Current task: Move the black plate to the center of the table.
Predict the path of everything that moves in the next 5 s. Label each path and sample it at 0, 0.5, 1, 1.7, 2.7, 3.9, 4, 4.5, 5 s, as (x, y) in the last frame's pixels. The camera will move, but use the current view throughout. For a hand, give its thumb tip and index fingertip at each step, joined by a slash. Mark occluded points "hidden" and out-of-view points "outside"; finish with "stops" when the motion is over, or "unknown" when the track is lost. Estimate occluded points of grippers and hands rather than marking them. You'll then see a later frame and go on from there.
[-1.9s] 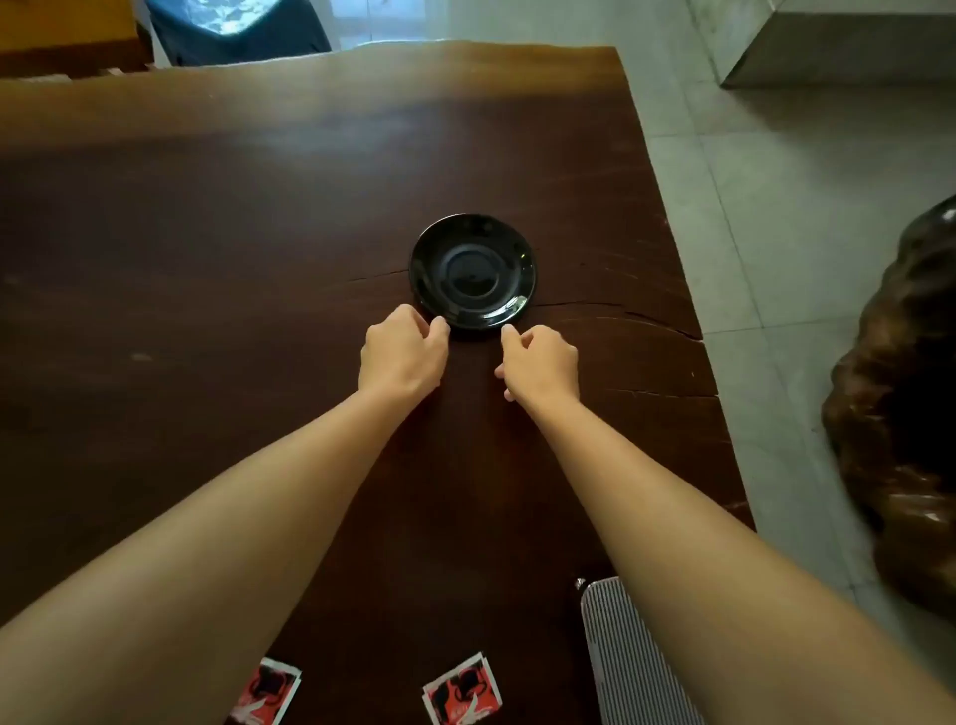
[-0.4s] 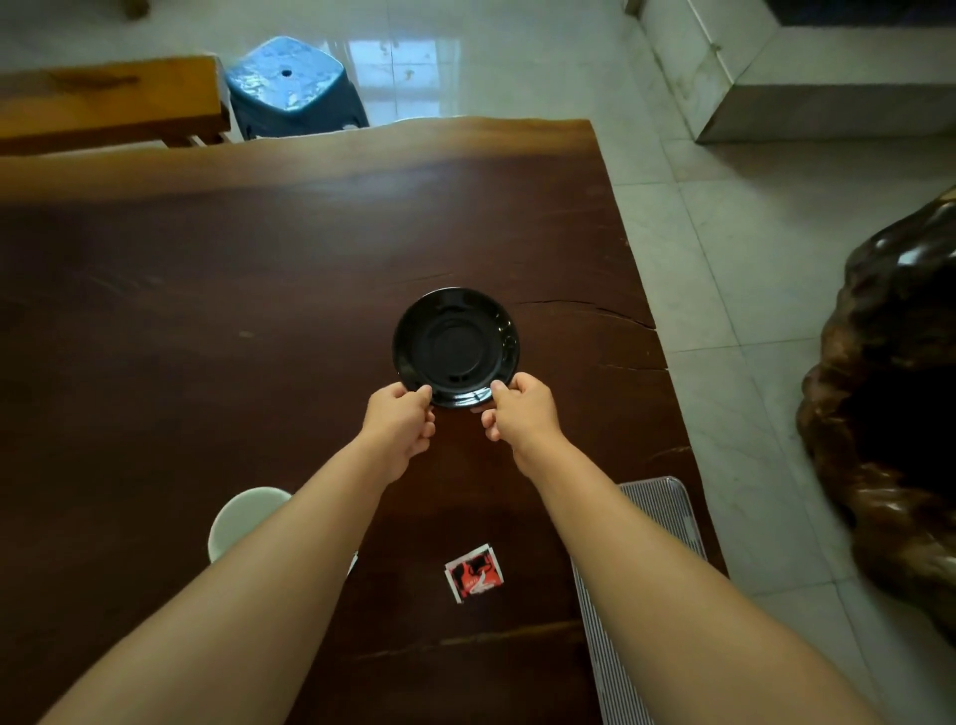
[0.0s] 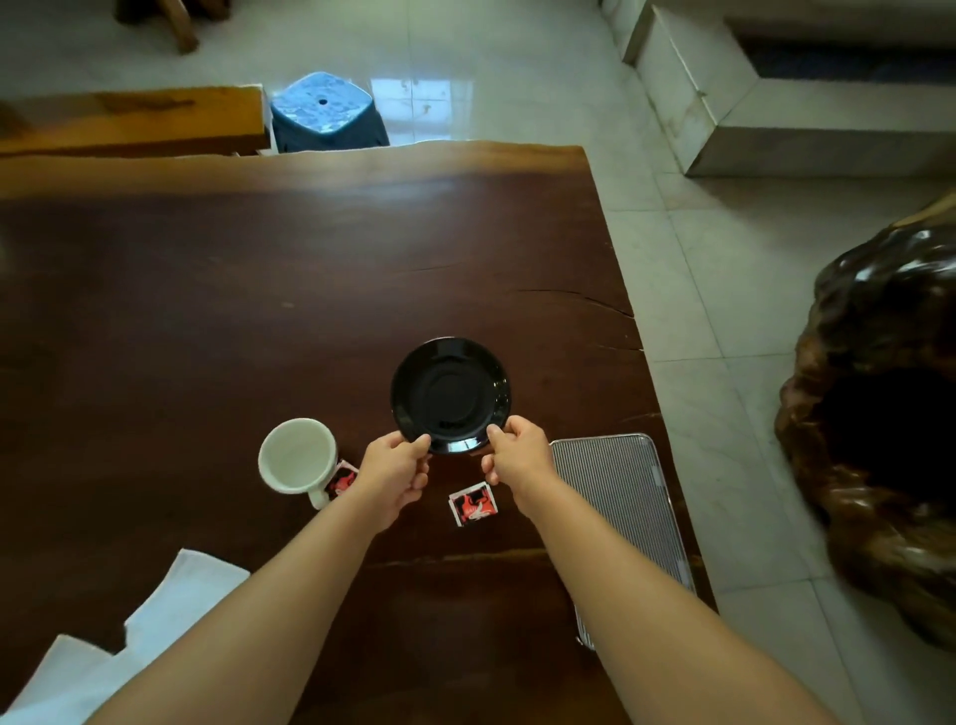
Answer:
black plate: (450, 395) (456, 502) (496, 582) (503, 621) (510, 591) (511, 572) (511, 573) (508, 583) (508, 583)
left hand: (428, 442)/(429, 451) (430, 551)/(433, 563) (474, 634)/(478, 648) (482, 672)/(485, 683) (491, 638)/(491, 652) (486, 610)/(490, 629) (486, 609)/(491, 632) (481, 619)/(481, 643) (460, 626)/(453, 642)
right hand: (493, 429)/(489, 439) (504, 536)/(497, 546) (544, 609)/(539, 616) (548, 647)/(542, 658) (548, 618)/(546, 620) (546, 607)/(541, 613) (545, 605)/(540, 611) (553, 616)/(547, 632) (531, 614)/(532, 621)

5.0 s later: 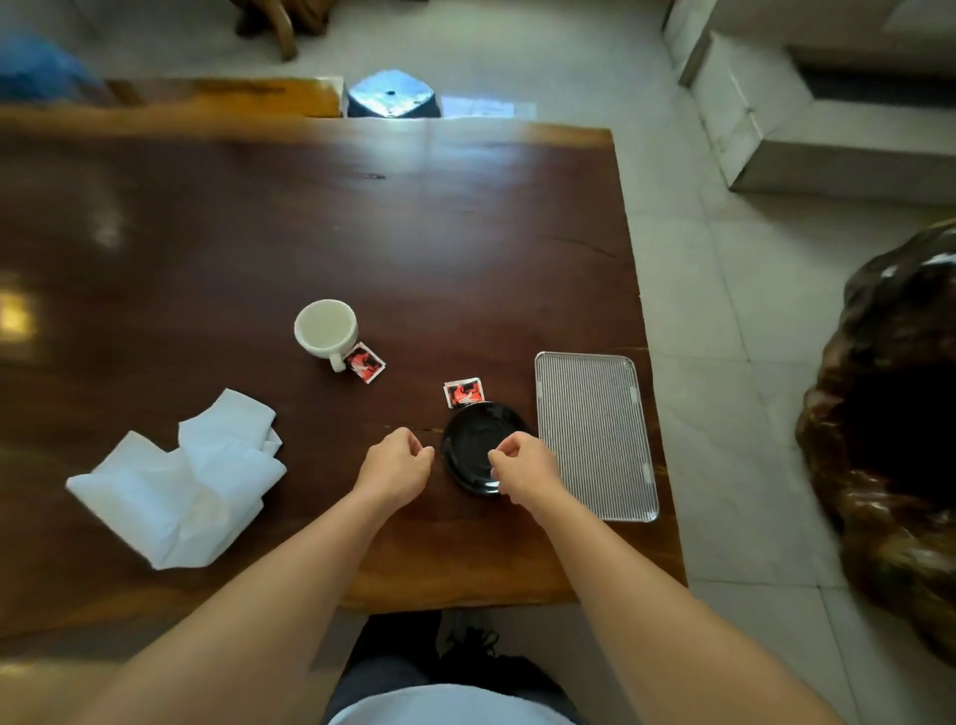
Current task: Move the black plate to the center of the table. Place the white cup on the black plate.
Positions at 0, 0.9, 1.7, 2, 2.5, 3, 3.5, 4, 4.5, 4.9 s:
white cup: (326, 329) (326, 329) (326, 329) (326, 329) (326, 329) (324, 331) (334, 341) (400, 375) (473, 402) (493, 418)
left hand: (429, 442)/(423, 454) (277, 435)/(272, 423) (281, 382)/(274, 360) (297, 368)/(282, 338) (321, 354)/(297, 316) (323, 355)/(302, 315) (335, 367)/(308, 320) (411, 412)/(386, 349) (472, 445)/(455, 381) (494, 460)/(477, 391)
right hand: (491, 449)/(491, 455) (365, 416)/(363, 385) (364, 368)/(364, 341) (353, 363)/(366, 327) (346, 356)/(359, 309) (330, 353)/(340, 314) (341, 367)/(351, 320) (392, 412)/(420, 355) (474, 447)/(499, 389) (493, 459)/(519, 405)

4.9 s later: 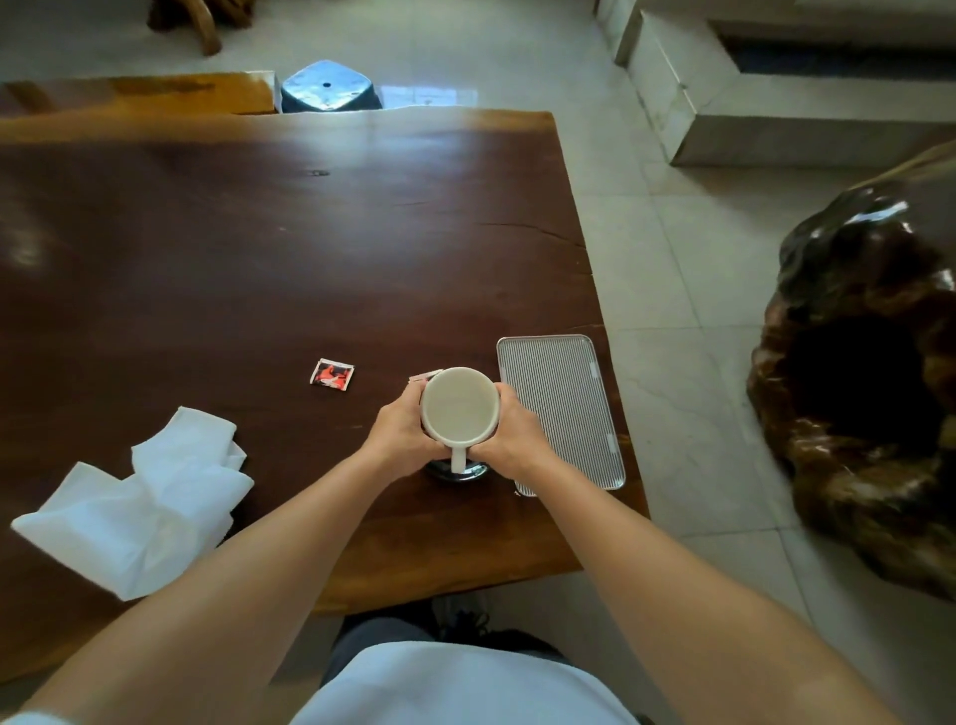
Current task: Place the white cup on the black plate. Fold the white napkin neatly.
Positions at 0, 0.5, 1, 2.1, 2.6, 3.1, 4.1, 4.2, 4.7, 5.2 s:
white cup: (459, 408) (457, 440) (455, 430) stops
left hand: (463, 449)/(441, 383) (465, 472)/(441, 422) (462, 461)/(438, 416) (461, 474)/(435, 421) (452, 473)/(424, 411) (418, 454)/(409, 416) (212, 491)/(218, 486) (177, 504)/(188, 492) (100, 517)/(112, 495) (153, 470)/(162, 431)
right hand: (463, 449)/(483, 393) (453, 474)/(476, 421) (456, 462)/(472, 413) (462, 473)/(478, 418) (466, 475)/(485, 416) (488, 448)/(492, 420) (289, 450)/(292, 443) (265, 460)/(268, 454) (194, 502)/(205, 487) (174, 488)/(209, 443)

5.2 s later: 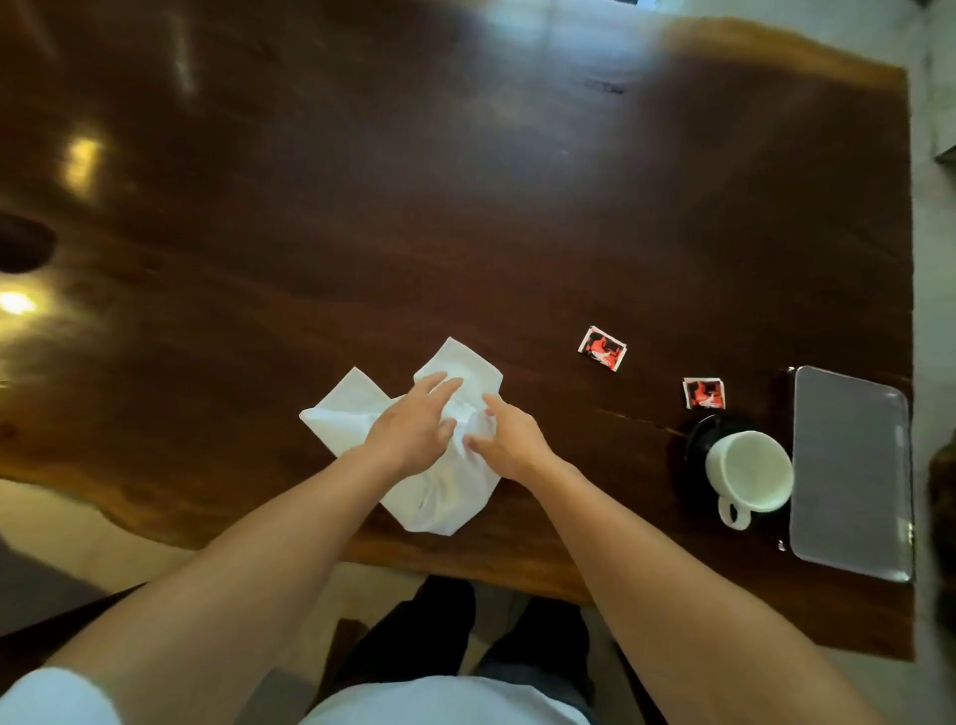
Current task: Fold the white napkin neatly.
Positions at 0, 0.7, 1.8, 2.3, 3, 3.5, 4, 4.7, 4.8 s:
white cloth napkin: (415, 445) (418, 452) (490, 382) (511, 253) (513, 181) (472, 383) (464, 383) (476, 335) (475, 334)
left hand: (453, 413)/(459, 372) (477, 416)/(463, 410) (401, 249)/(401, 254) (361, 41)/(364, 51) (251, 157)/(278, 155) (302, 447)/(326, 449) (313, 409)/(315, 414) (323, 271)/(320, 273) (327, 265)/(322, 266)
right hand: (465, 435)/(487, 393) (480, 438)/(480, 435) (615, 334)/(618, 366) (724, 159)/(709, 160) (753, 206)/(727, 201) (621, 476)/(599, 469) (626, 475)/(612, 477) (626, 291)/(618, 294) (618, 280)/(610, 282)

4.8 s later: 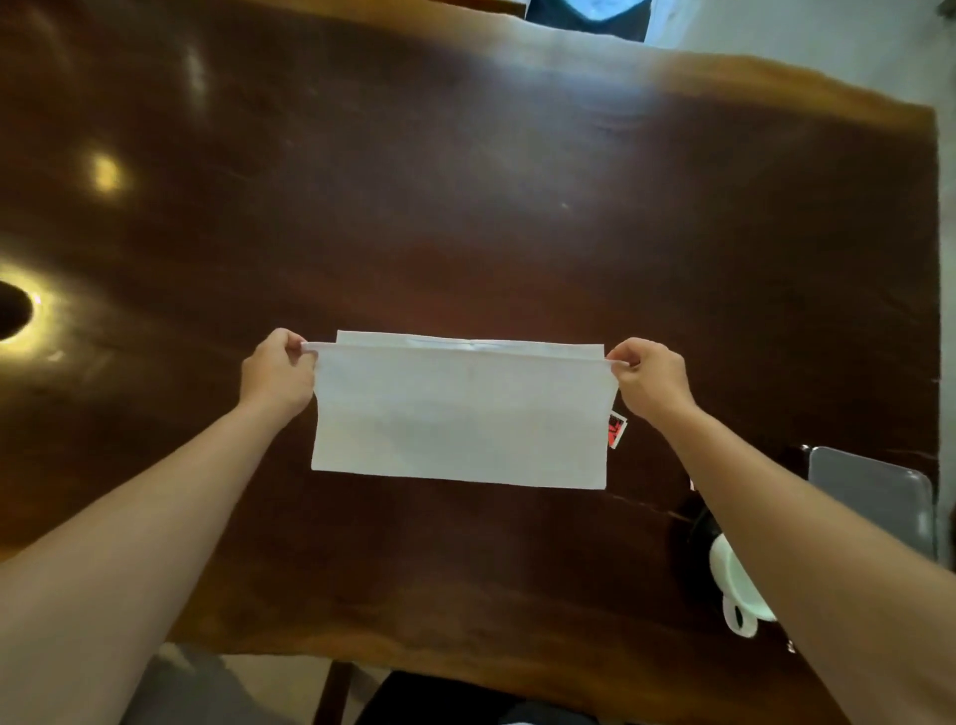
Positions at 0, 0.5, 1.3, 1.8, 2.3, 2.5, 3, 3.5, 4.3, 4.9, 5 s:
left hand: (308, 346)/(303, 344) (342, 339)/(340, 343) (343, 337)/(332, 367) (329, 407)/(323, 431) (329, 468)/(322, 462) (322, 475)/(317, 467) (368, 468)/(354, 439) (377, 525)/(357, 473) (392, 485)/(367, 467) (416, 404)/(401, 362) (406, 401)/(386, 358)
right hand: (618, 359)/(610, 359) (592, 347)/(593, 346) (592, 344)/(612, 334) (591, 412)/(607, 409) (599, 482)/(600, 476) (601, 499)/(608, 489) (503, 497)/(506, 469) (441, 539)/(474, 484) (543, 496)/(585, 477) (445, 414)/(454, 370) (488, 411)/(500, 367)

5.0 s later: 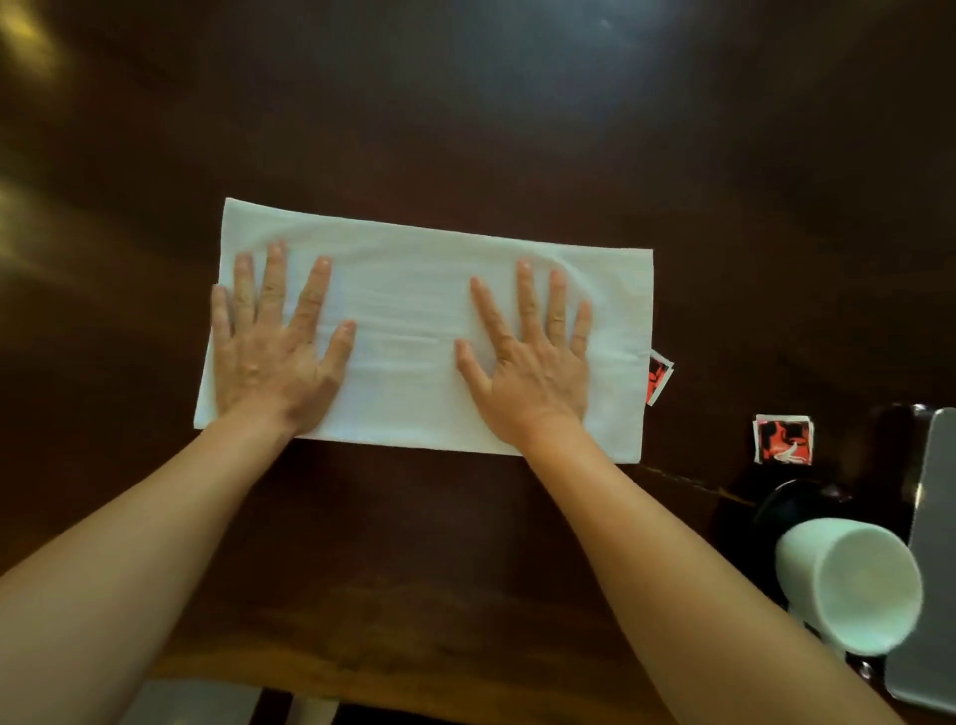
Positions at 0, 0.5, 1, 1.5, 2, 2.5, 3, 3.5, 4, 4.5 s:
white cloth napkin: (430, 336) (430, 336) (430, 336) (430, 336) (392, 327) (301, 328) (321, 325) stops
left hand: (343, 321)/(312, 254) (329, 319)/(295, 255) (342, 319)/(294, 253) (445, 479)/(416, 408) (427, 489)/(411, 419) (426, 489)/(411, 421) (390, 516)/(395, 476) (229, 395)/(201, 388) (217, 393)/(217, 398) (202, 382)/(201, 401)
right hand: (467, 341)/(488, 276) (554, 339)/(590, 280) (579, 303)/(663, 251) (601, 305)/(657, 295) (557, 195)/(555, 173) (234, 190)/(232, 164) (221, 279)/(245, 218) (360, 472)/(378, 397) (413, 449)/(411, 451) (402, 448)/(402, 452)

